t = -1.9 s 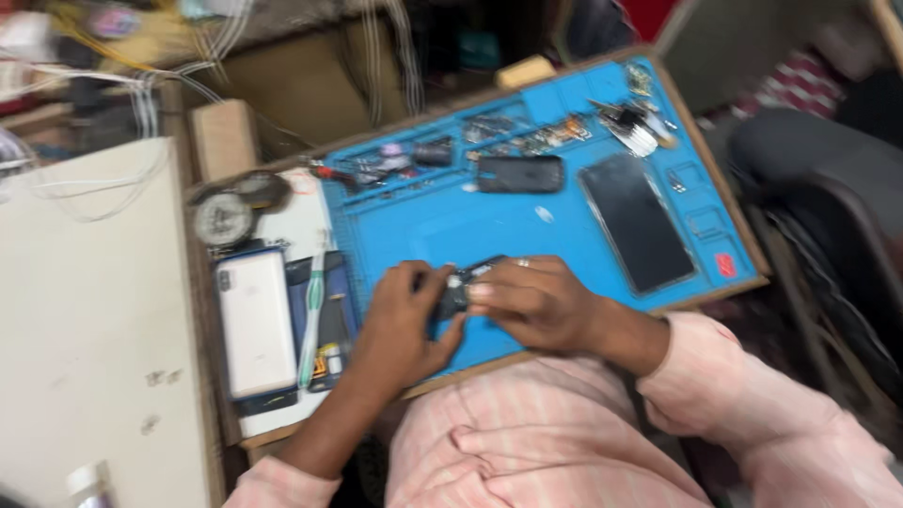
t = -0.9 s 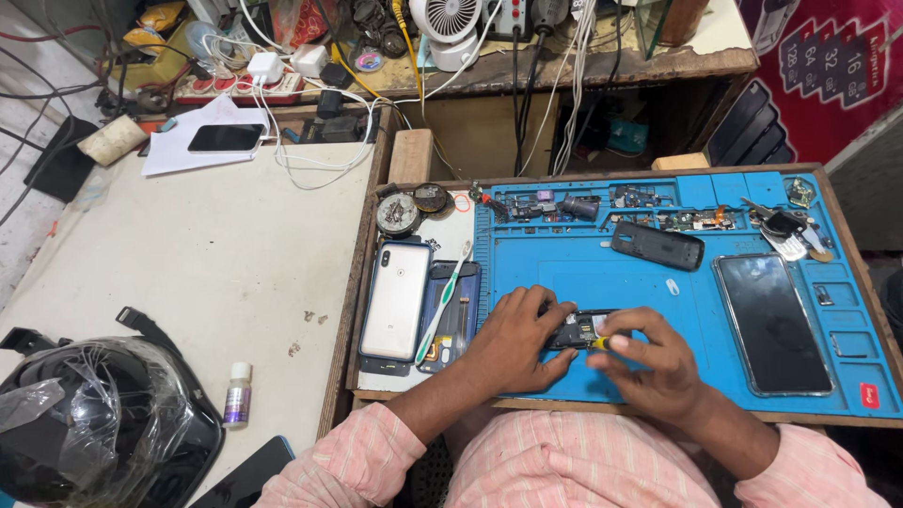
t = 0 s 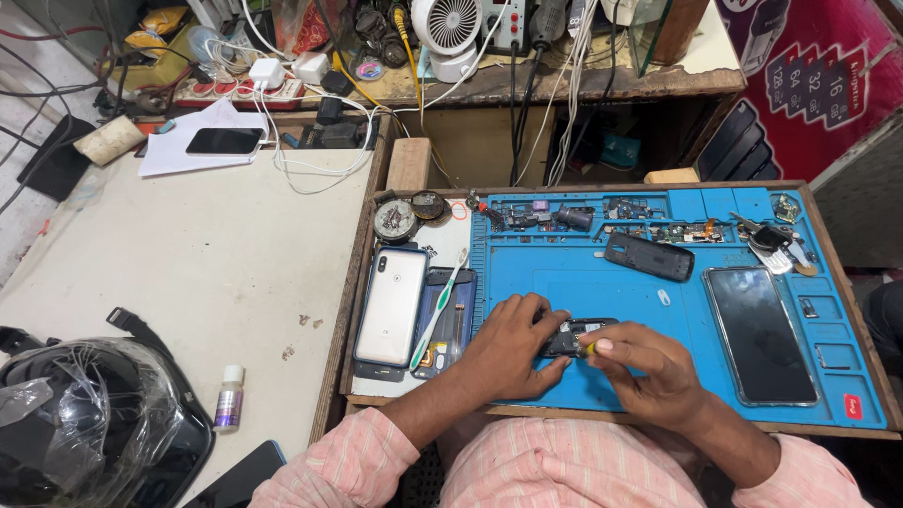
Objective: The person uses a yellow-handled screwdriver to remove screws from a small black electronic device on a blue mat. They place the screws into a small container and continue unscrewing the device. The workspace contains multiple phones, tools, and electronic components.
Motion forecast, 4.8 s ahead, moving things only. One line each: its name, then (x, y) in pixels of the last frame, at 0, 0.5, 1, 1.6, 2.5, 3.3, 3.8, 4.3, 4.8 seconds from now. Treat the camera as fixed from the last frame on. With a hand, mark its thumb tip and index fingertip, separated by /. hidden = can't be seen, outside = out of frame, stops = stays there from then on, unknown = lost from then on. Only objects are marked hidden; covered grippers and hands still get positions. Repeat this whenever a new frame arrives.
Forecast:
yellow-handled screwdriver: (590, 349) (597, 347) (605, 344) (605, 341) (603, 340) (604, 343) (607, 349) (699, 313) (683, 315)
small black phone without back cover: (577, 337) (581, 336) (579, 344) (578, 346) (577, 344) (572, 345) (582, 344) (582, 344) (587, 357)
left hand: (563, 363)/(565, 313) (564, 364)/(566, 313) (562, 367)/(570, 315) (561, 367)/(569, 315) (563, 363)/(570, 314) (549, 386)/(560, 328) outside unknown
right hand: (594, 363)/(601, 340) (600, 359)/(610, 341) (600, 374)/(624, 341) (602, 357)/(620, 334) (588, 364)/(619, 328) (593, 359)/(619, 333) (594, 365)/(622, 341) (680, 331)/(740, 295) (664, 326)/(728, 300)

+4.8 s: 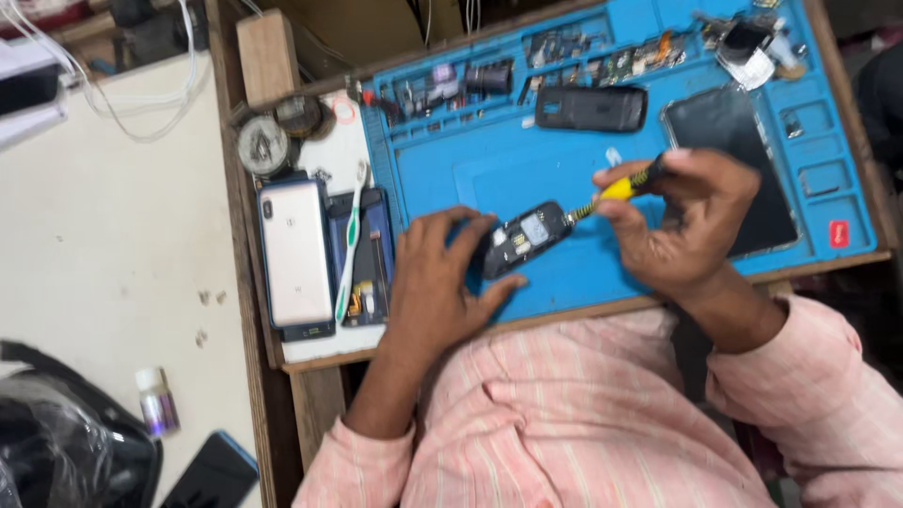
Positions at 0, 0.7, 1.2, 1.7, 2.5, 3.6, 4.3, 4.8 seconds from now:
yellow-handled screwdriver: (619, 189) (577, 214) (525, 202) (511, 197) (517, 204) (508, 222) (523, 200) (516, 208)
left hand: (521, 281)/(490, 217) (506, 285)/(489, 232) (499, 283)/(485, 226) (497, 295)/(484, 237) (498, 288)/(482, 220) (493, 288)/(461, 202) (497, 285)/(474, 219) (494, 291)/(470, 232)
right hand: (597, 206)/(675, 156) (562, 233)/(629, 195) (517, 219)/(544, 179) (509, 213)/(517, 170) (509, 223)/(523, 189) (513, 237)/(524, 214) (530, 227)/(547, 172) (514, 235)/(527, 182)

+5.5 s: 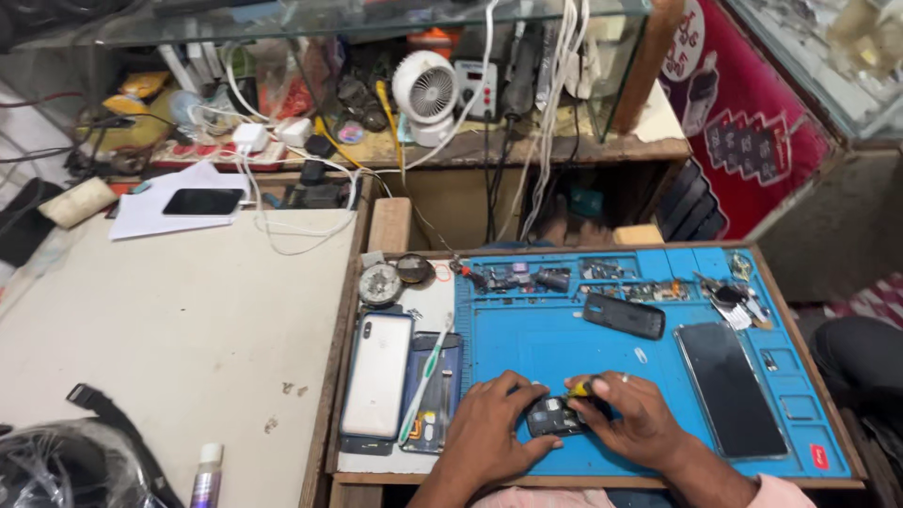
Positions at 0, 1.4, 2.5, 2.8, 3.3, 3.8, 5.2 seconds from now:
yellow-handled screwdriver: (580, 388) (584, 381) (584, 380) (580, 377) (590, 373) (587, 373) (593, 365)
right hand: (570, 409)/(594, 379) (583, 396)/(598, 362) (568, 406)/(598, 365) (571, 403)/(599, 357) (578, 397)/(609, 351) (573, 403)/(604, 353) (576, 401)/(612, 335)

